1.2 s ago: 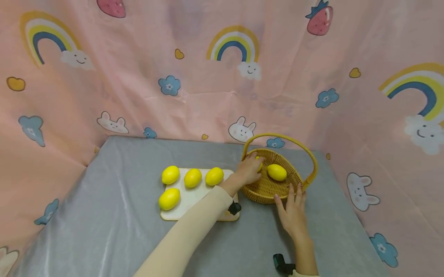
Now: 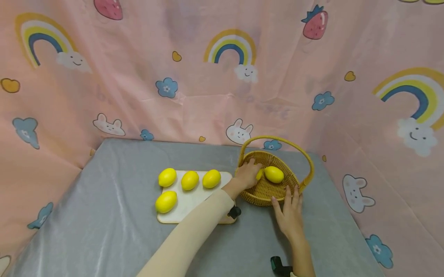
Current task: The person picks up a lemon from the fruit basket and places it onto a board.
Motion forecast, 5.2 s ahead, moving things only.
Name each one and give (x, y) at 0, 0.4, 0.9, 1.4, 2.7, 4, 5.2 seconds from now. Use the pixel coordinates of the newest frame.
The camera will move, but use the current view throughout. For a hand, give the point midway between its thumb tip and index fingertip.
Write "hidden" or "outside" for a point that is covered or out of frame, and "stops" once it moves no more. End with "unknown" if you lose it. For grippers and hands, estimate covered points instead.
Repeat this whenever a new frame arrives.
yellow lemon: (259, 173) (261, 171) (257, 168) (247, 168) (211, 186) (196, 201) (189, 199)
left hand: (266, 171) (270, 170) (267, 168) (258, 167) (223, 186) (208, 198) (210, 190)

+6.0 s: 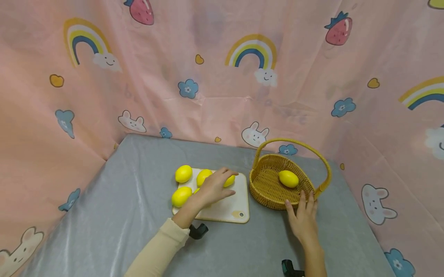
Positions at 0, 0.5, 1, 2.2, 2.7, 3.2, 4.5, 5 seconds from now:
left hand: (243, 182) (259, 180) (272, 179) (287, 181) (289, 182) (292, 184) (295, 181) (298, 180)

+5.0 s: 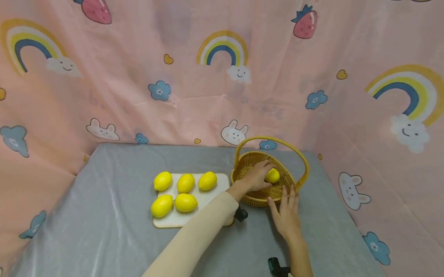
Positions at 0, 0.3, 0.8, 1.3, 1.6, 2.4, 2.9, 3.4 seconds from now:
yellow lemon: (272, 175) (273, 176) (273, 180) (269, 183) (268, 178) (228, 166) (209, 172) (205, 188)
left hand: (279, 174) (281, 176) (280, 182) (278, 184) (278, 179) (239, 168) (220, 174) (216, 188)

